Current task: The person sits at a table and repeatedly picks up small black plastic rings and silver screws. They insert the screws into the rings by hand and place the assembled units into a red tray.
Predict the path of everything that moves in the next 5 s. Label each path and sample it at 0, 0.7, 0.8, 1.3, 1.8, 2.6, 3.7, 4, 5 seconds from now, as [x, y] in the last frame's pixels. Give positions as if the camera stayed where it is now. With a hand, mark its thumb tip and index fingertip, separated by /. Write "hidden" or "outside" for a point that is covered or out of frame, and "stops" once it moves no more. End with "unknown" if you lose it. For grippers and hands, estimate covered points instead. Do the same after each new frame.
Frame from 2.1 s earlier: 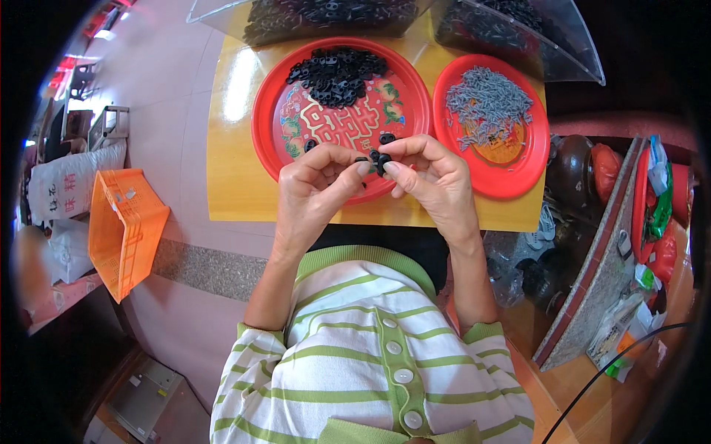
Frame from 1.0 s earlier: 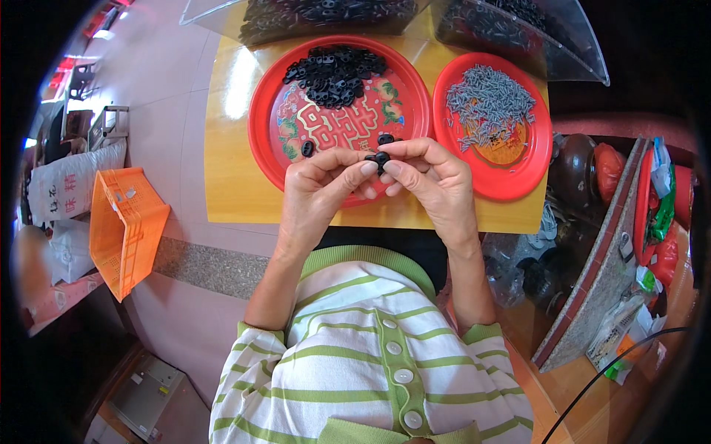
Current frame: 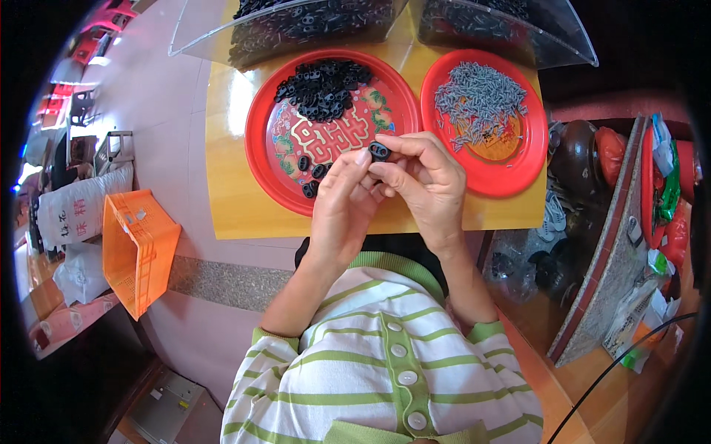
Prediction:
black oval plastic piece: [378, 152] [396, 169] [396, 165] hidden hidden hidden hidden hidden hidden
black oval plastic piece: [380, 150] [399, 169] [399, 165] hidden hidden hidden hidden hidden hidden
black oval plastic piece: hidden hidden hidden hidden hidden [343, 167] [384, 176] [381, 174] [371, 180]
small metal screw: hidden hidden hidden hidden hidden [508, 166] [397, 173] [391, 175] [379, 180]
left hand: [359, 158]/[371, 150] [387, 178]/[385, 163] [388, 173]/[385, 157] [268, 165]/[268, 156] [321, 181]/[320, 168] [350, 186]/[346, 184] [375, 180]/[384, 172] [372, 179]/[381, 171] [366, 185]/[372, 176]
right hand: [380, 170]/[385, 140] [401, 183]/[400, 161] [401, 174]/[400, 154] [528, 23]/[532, 10] [496, 142]/[504, 121] [517, 169]/[522, 166] [409, 175]/[409, 161] [403, 175]/[401, 163] [391, 183]/[388, 171]

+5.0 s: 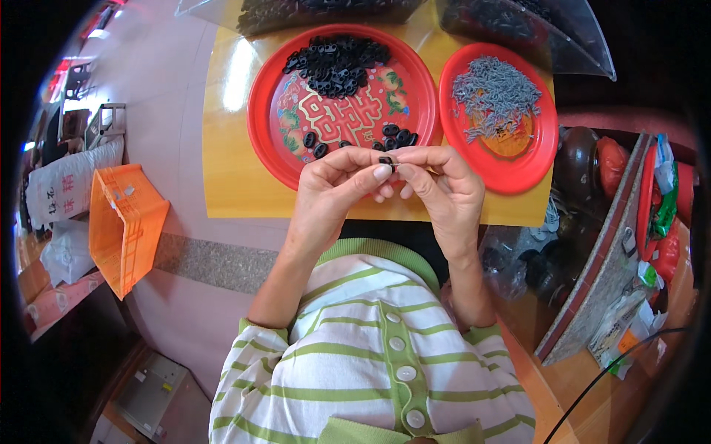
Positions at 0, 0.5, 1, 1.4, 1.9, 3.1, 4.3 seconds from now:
black oval plastic piece: [386, 163] [350, 175] [348, 189] [350, 188] [367, 142] [379, 140] [414, 152]
black oval plastic piece: [310, 140] [310, 140] [309, 142] [329, 134] [391, 133] [388, 134] [419, 152]
small metal screw: [394, 164] [358, 177] [358, 190] [361, 189] [379, 144] hidden hidden
left hand: [380, 168]/[387, 159] [350, 179]/[355, 173] [349, 195]/[348, 191] [350, 193]/[349, 190] [366, 146]/[367, 142] [372, 145]/[378, 135] [400, 164]/[402, 137]
right hand: [408, 169]/[405, 155] [370, 175]/[362, 170] [321, 144]/[316, 134] [336, 139]/[338, 131] [407, 138]/[405, 128] [406, 142]/[400, 126] [422, 172]/[428, 142]

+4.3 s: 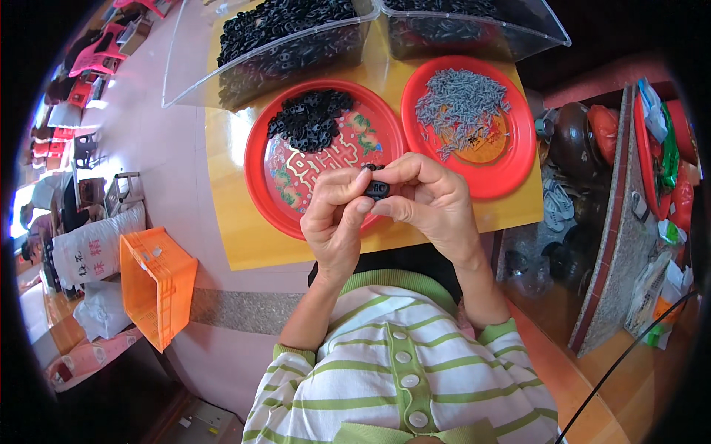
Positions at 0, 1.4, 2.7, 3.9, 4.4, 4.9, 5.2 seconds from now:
black oval plastic piece: hidden [331, 216] [369, 211] hidden [375, 202] [372, 206] [369, 209]
small metal screw: hidden hidden [473, 143] [380, 202] [379, 199] hidden hidden
left hand: [368, 202]/[363, 179] [340, 217]/[335, 206] [371, 218]/[366, 208] unknown
right hand: [383, 206]/[383, 179] [495, 135]/[495, 123] [484, 153]/[480, 144] [391, 200]/[384, 194] [390, 202]/[384, 196] [391, 205]/[388, 200] [385, 208]/[382, 204]

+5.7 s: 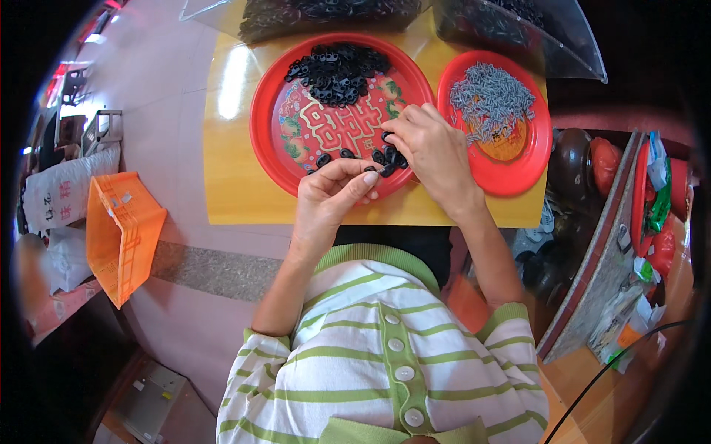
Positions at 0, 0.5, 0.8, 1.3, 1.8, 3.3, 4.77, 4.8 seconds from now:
black oval plastic piece: [370, 170] [372, 170] [380, 161] [399, 162] [399, 165] [412, 153] [426, 160] [427, 160]
black oval plastic piece: [388, 137] [393, 137] [411, 143] [424, 160] [422, 162] [415, 151] [429, 159] [430, 159]
small metal screw: hidden [383, 173] [392, 162] [410, 165] [411, 168] hidden hidden hidden
left hand: [372, 176]/[376, 168] [373, 176]/[377, 167] [381, 168]/[384, 157] [399, 170]/[402, 157] [400, 173]/[402, 160] [391, 150]/[410, 148] [410, 164]/[420, 167] [410, 165]/[421, 166]
right hand: [396, 140]/[396, 132] [397, 148]/[396, 138] [418, 154]/[417, 135] [433, 171]/[429, 146] [433, 173]/[428, 149] [411, 172]/[424, 141] [427, 180]/[437, 153] [427, 180]/[437, 153]

